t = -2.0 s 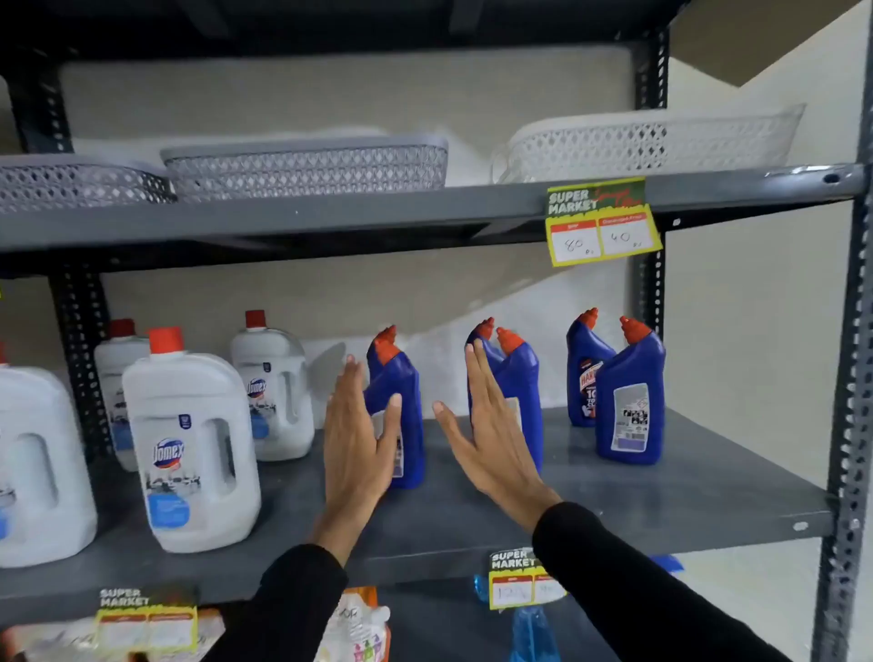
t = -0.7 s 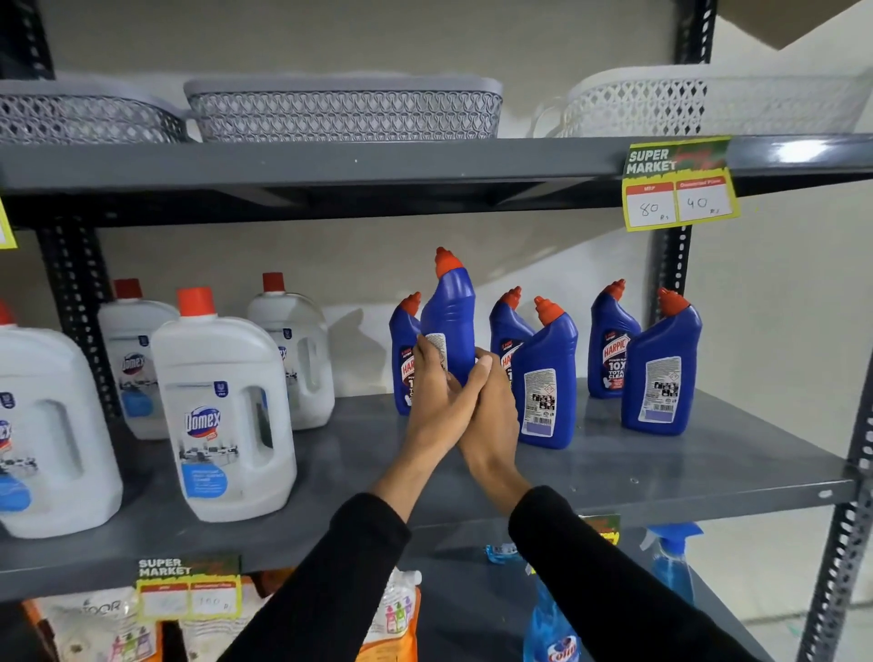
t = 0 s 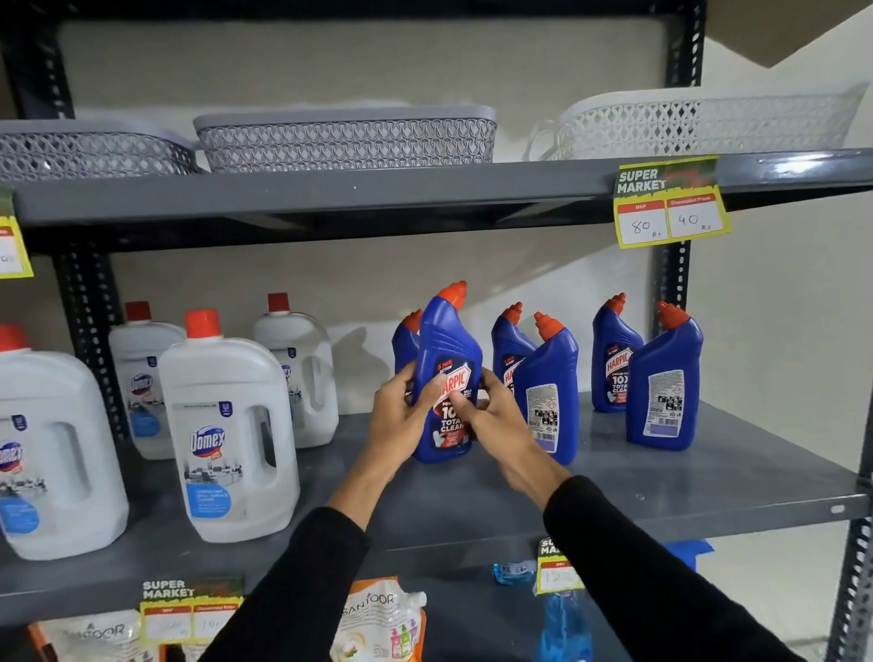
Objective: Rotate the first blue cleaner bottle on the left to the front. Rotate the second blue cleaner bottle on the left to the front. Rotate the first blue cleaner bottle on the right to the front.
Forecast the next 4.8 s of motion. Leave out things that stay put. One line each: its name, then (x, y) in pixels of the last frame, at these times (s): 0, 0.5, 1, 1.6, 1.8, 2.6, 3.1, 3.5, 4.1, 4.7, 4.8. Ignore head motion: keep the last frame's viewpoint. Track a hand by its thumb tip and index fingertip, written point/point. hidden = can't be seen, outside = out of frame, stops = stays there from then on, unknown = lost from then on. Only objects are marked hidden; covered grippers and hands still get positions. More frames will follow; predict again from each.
blue Harpic cleaner bottle: (447, 378) (426, 378) (427, 408) stops
blue Harpic cleaner bottle: (547, 393) (547, 393) (547, 393) (547, 393) (547, 393) (576, 346) (565, 359) (571, 371) (554, 392) stops
left hand: (442, 378)/(440, 365) (412, 387)/(414, 368) (413, 413)/(414, 395) (535, 393)/(507, 342) (539, 395)/(499, 365) (618, 368)/(573, 352) (579, 363)/(566, 351) (563, 373)/(556, 356) (539, 401)/(535, 380) (647, 381)/(616, 343) (663, 385)/(628, 346)
right hand: (450, 392)/(459, 374) (434, 401)/(446, 370) (439, 424)/(447, 395) (540, 387)/(566, 354) (557, 397)/(597, 363) (572, 374)/(575, 361) (585, 382)/(585, 357) (572, 387)/(581, 354) (561, 411)/(573, 372) (644, 386)/(670, 351) (666, 383)/(696, 349)

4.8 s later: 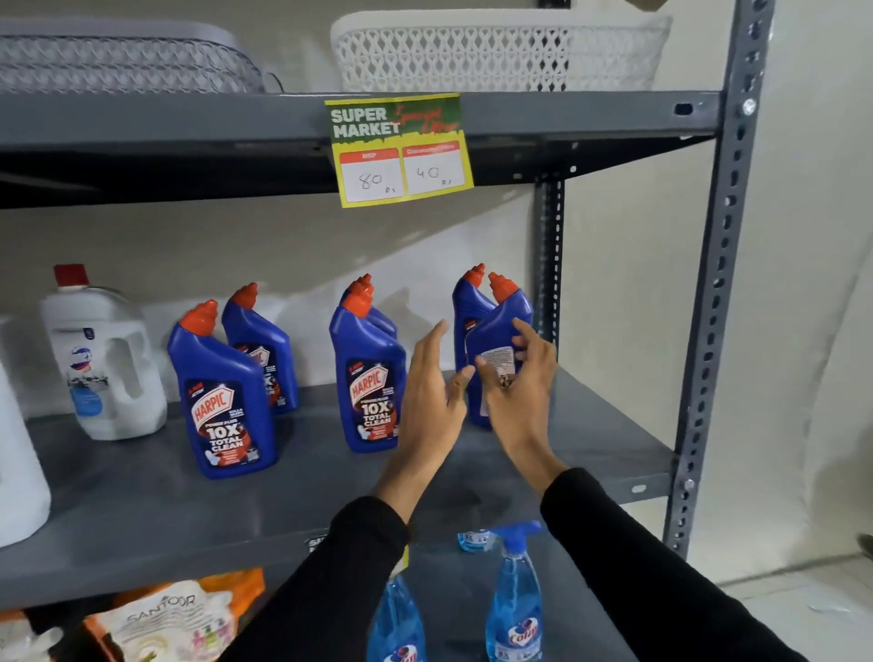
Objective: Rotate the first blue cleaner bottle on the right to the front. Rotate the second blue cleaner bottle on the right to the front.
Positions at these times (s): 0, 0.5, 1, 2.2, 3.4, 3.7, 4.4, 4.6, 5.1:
blue Harpic cleaner bottle: (498, 354) (493, 360) (508, 312) (513, 342) (499, 355) (502, 358) (511, 369) stops
left hand: (472, 364)/(443, 322) (486, 386)/(482, 366) (542, 327)/(516, 324) (497, 350)/(495, 334) (484, 385)/(477, 376) (485, 391)/(478, 382) (492, 406)/(481, 390) (481, 404)/(463, 375) (354, 403)/(327, 386)
right hand: (481, 362)/(515, 325) (492, 391)/(509, 374) (511, 345)/(519, 327) (503, 373)/(540, 335) (528, 374)/(513, 373) (529, 379)/(519, 374) (539, 396)/(531, 383) (553, 370)/(563, 328) (404, 401)/(420, 367)

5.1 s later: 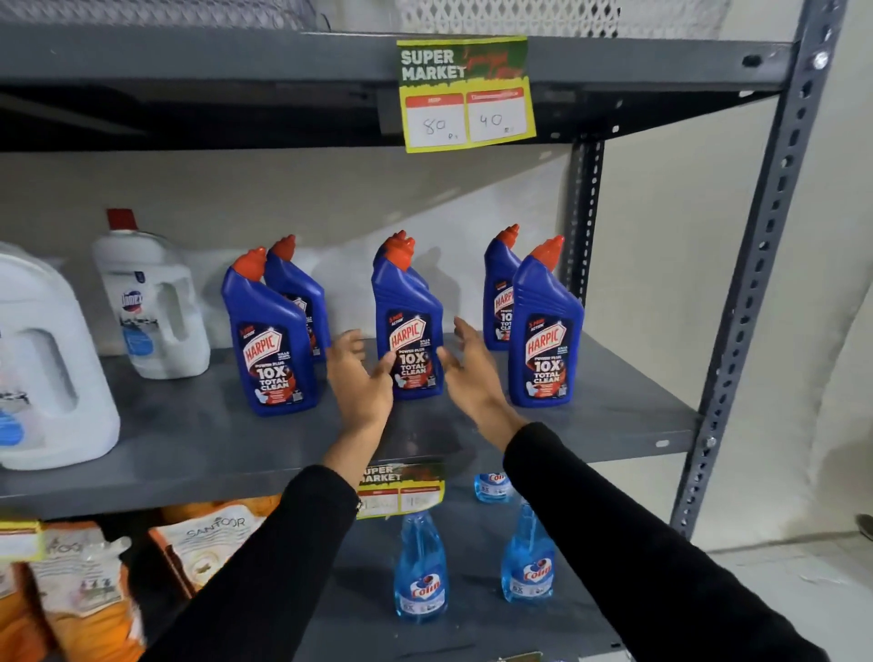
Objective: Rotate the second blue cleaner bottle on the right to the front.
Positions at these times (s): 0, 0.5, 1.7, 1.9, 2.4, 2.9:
left hand: (392, 352)/(365, 336) (391, 365)/(384, 351) (347, 352)/(338, 323) (274, 346)/(261, 328) (255, 387)/(259, 372) (249, 396)/(251, 380)
right hand: (439, 353)/(454, 322) (427, 367)/(434, 351) (352, 344)/(367, 296) (311, 355)/(333, 310) (287, 388)/(304, 362) (287, 398)/(307, 370)

